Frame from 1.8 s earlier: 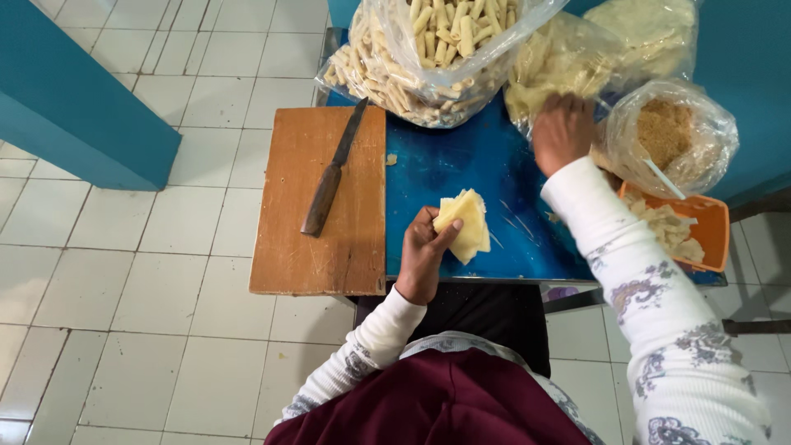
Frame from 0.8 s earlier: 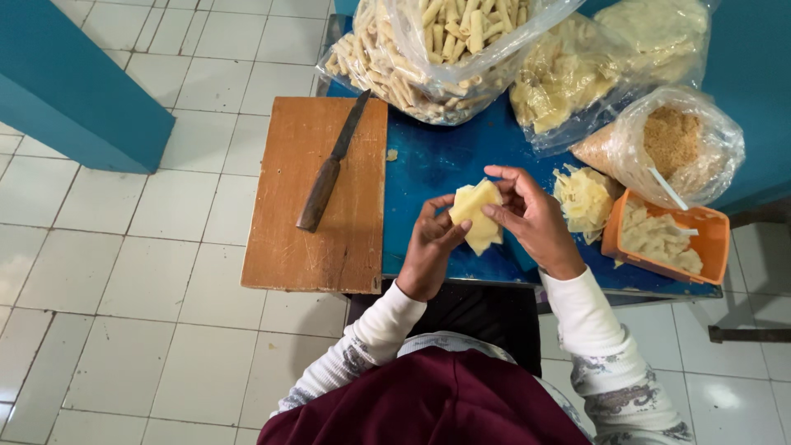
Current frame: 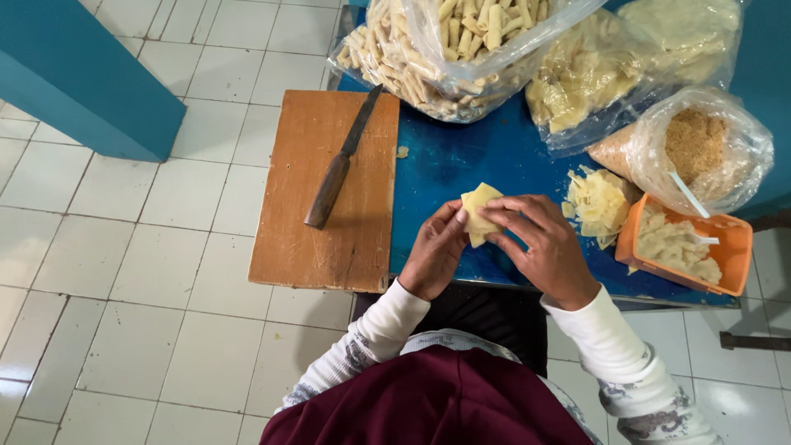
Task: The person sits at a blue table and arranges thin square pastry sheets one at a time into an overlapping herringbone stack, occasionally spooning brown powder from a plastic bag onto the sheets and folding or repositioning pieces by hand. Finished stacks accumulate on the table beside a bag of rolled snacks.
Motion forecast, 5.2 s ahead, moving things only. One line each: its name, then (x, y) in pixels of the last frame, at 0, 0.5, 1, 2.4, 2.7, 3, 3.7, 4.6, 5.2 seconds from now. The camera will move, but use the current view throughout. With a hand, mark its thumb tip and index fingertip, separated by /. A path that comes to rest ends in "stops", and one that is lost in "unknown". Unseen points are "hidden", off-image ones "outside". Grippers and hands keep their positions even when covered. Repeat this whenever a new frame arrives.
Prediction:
stack of yellow pastry sheets: (481, 211) (479, 214) (483, 210) (472, 216) (462, 220) (461, 219) stops
thin square pastry sheet: hidden hidden hidden (488, 220) (533, 177) (492, 182) (498, 179) stops
thin square pastry sheet: hidden hidden hidden hidden hidden hidden (481, 216) (530, 169) (492, 191)
left hand: (460, 211)/(476, 201) (479, 240)/(477, 206) (469, 223)/(473, 215) (471, 217)/(472, 209) (455, 219)/(454, 208) (453, 221)/(441, 204) (469, 222)/(458, 208) (455, 219)/(447, 209) (455, 220)/(448, 205)
right hand: (488, 237)/(479, 209) (488, 233)/(489, 209) (502, 215)/(497, 206) (498, 218)/(493, 219) (552, 168)/(548, 170) (504, 197)/(501, 190) (486, 220)/(486, 214) (541, 167)/(540, 169) (497, 205)/(492, 194)

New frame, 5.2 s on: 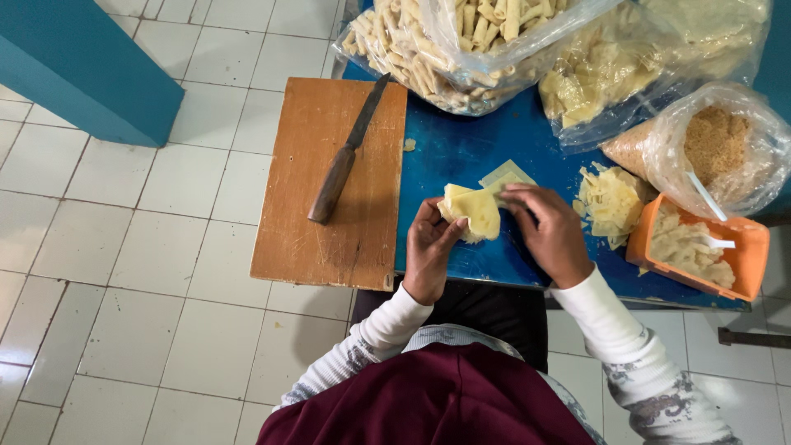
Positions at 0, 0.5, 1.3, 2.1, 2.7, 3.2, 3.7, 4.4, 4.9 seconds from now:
stack of yellow pastry sheets: (472, 211) (478, 218) (488, 225) (488, 224) (487, 229) (484, 229) (481, 230) (461, 233) (469, 225)
thin square pastry sheet: hidden hidden hidden hidden hidden hidden (498, 241) (506, 193) (509, 195)
left hand: (464, 218)/(457, 202) (475, 225)/(469, 208) (497, 233)/(489, 222) (488, 231)/(484, 220) (484, 231)/(483, 220) (490, 239)/(481, 222) (485, 243)/(485, 225) (447, 220)/(450, 217) (449, 218)/(464, 214)
right hand: (509, 204)/(504, 192) (494, 224)/(491, 227) (512, 224)/(502, 224) (496, 238)/(505, 232) (501, 238)/(503, 233) (507, 238)/(505, 237) (497, 234)/(500, 227) (511, 209)/(509, 200) (496, 227)/(500, 214)

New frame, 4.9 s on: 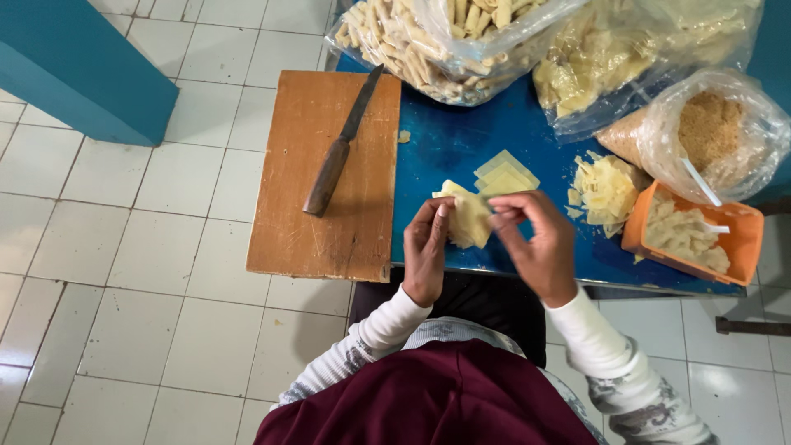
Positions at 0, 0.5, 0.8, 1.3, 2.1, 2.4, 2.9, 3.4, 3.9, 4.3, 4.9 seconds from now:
stack of yellow pastry sheets: (465, 214) (465, 218) (460, 211) (465, 204) (461, 209) (453, 205) (461, 206) (481, 216) (483, 218) (460, 215) (457, 212)
thin square pastry sheet: hidden (532, 197) (505, 191) (509, 194) (509, 194) hidden hidden hidden hidden hidden hidden
thin square pastry sheet: hidden hidden hidden hidden (549, 177) (507, 200) (510, 197) hidden hidden hidden hidden
thin square pastry sheet: hidden hidden hidden hidden hidden hidden hidden hidden (495, 223) (544, 185) (507, 212)
left hand: (444, 207)/(459, 203) (454, 219)/(438, 194) (443, 212)/(439, 207) (443, 206)/(444, 205) (440, 208)/(440, 205) (431, 207)/(431, 204) (438, 206)/(438, 204) (468, 216)/(468, 210) (474, 221)/(465, 213) (443, 213)/(437, 209) (421, 205)/(436, 207)
right hand: (492, 215)/(495, 202) (546, 189)/(543, 184) (510, 202)/(506, 194) (510, 204)/(507, 196) (551, 186)/(551, 182) (510, 218)/(507, 213) (503, 220)/(503, 207) (496, 212)/(497, 210) (504, 216)/(501, 221) (552, 189)/(553, 190) (511, 238)/(507, 229)

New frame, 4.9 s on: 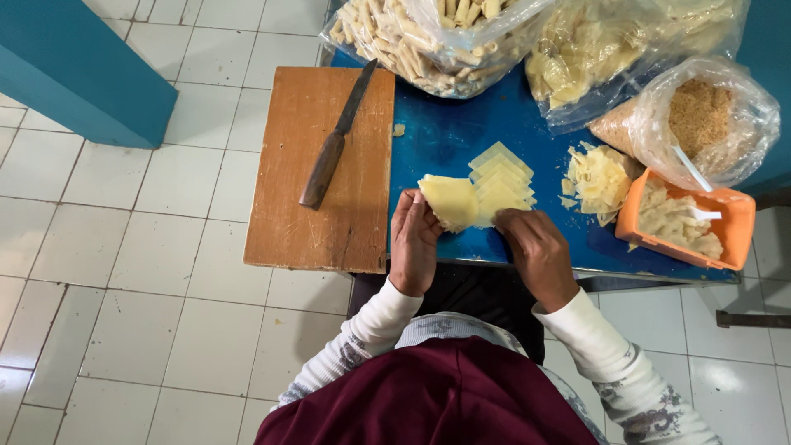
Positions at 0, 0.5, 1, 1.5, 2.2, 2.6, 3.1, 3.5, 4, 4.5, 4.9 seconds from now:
stack of yellow pastry sheets: (450, 201) (469, 205) (474, 214) (447, 206) (467, 216) (462, 217) (447, 207) (463, 212) (473, 208) (477, 218) (471, 221)
thin square pastry sheet: hidden hidden hidden hidden hidden (516, 203) (496, 222) (494, 233) hidden hidden hidden
left hand: (414, 196)/(429, 198) (461, 209)/(459, 208) (471, 215)/(460, 207) (440, 208)/(429, 206) (463, 216)/(455, 214) (449, 211)/(440, 214) (434, 200)/(427, 203) (430, 203)/(441, 209) (461, 215)/(469, 215) (484, 226)/(464, 208) (474, 222)/(460, 205)
right hand: (504, 226)/(500, 218) (476, 215)/(485, 210) (495, 219)/(491, 217) (515, 217)/(507, 211) (481, 239)/(495, 215) (533, 202)/(532, 196) (500, 241)/(496, 232) (505, 228)/(505, 217) (480, 232)/(490, 214) (496, 225)/(491, 222) (509, 226)/(500, 221)

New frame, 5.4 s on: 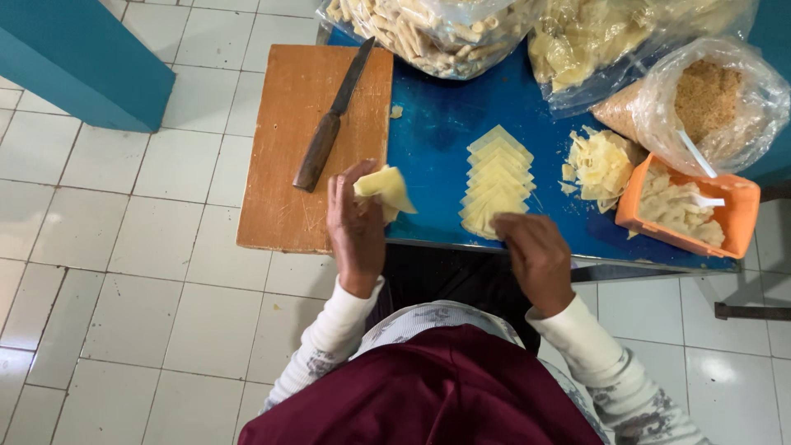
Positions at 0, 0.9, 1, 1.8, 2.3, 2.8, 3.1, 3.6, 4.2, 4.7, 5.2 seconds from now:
stack of yellow pastry sheets: (384, 192) (352, 199) stops
left hand: (376, 196)/(372, 164) (475, 259)/(477, 223) (484, 262)/(492, 228) (479, 258)/(490, 230) (478, 259)/(486, 225) (472, 254)/(479, 225) (478, 252)/(479, 225) (493, 260)/(477, 231) (497, 267)/(476, 226) (493, 220)/(481, 169) (495, 208)/(482, 161)
right hand: (506, 232)/(496, 223) (498, 249)/(491, 229) (542, 238)/(536, 219) (641, 236)/(659, 221) (552, 235)/(527, 204) (551, 224)/(508, 198) (539, 229)/(489, 209) (544, 212)/(497, 181) (545, 198)/(503, 170) (544, 189)/(493, 167) (548, 172)/(500, 143)

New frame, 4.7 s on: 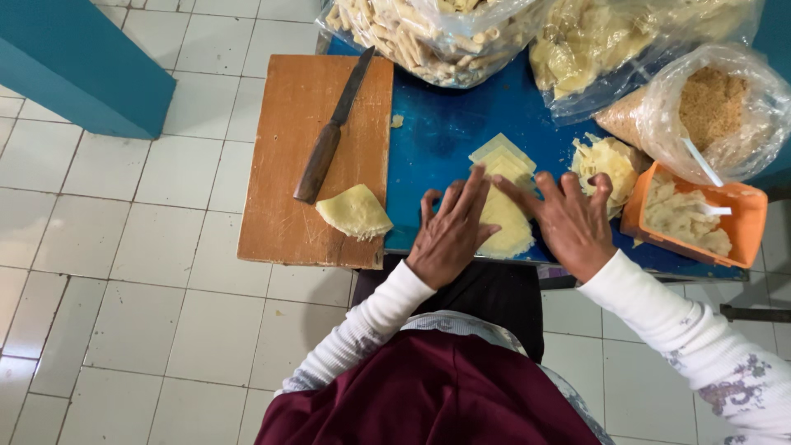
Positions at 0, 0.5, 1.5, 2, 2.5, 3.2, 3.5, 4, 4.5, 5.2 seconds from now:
white plastic spoon: (701, 161) (701, 161) (701, 161) (701, 161) (701, 161) (693, 155) (727, 132) (703, 137) stops
left hand: (496, 231)/(484, 180) (499, 218)/(485, 171) (501, 219)/(485, 173) (501, 218)/(485, 173) (499, 210)/(485, 175) (471, 237)/(462, 219) (474, 249)/(459, 233) (473, 247)/(459, 237) (475, 246)/(467, 244) (475, 246)/(471, 243)
right hand: (548, 198)/(497, 177) (552, 181)/(503, 152) (552, 158)/(497, 146) (550, 162)/(498, 140) (595, 162)/(571, 162) (706, 177)/(718, 167) (760, 177)/(756, 172) (738, 175)/(736, 169) (726, 171)/(722, 166) (731, 172)/(728, 163)

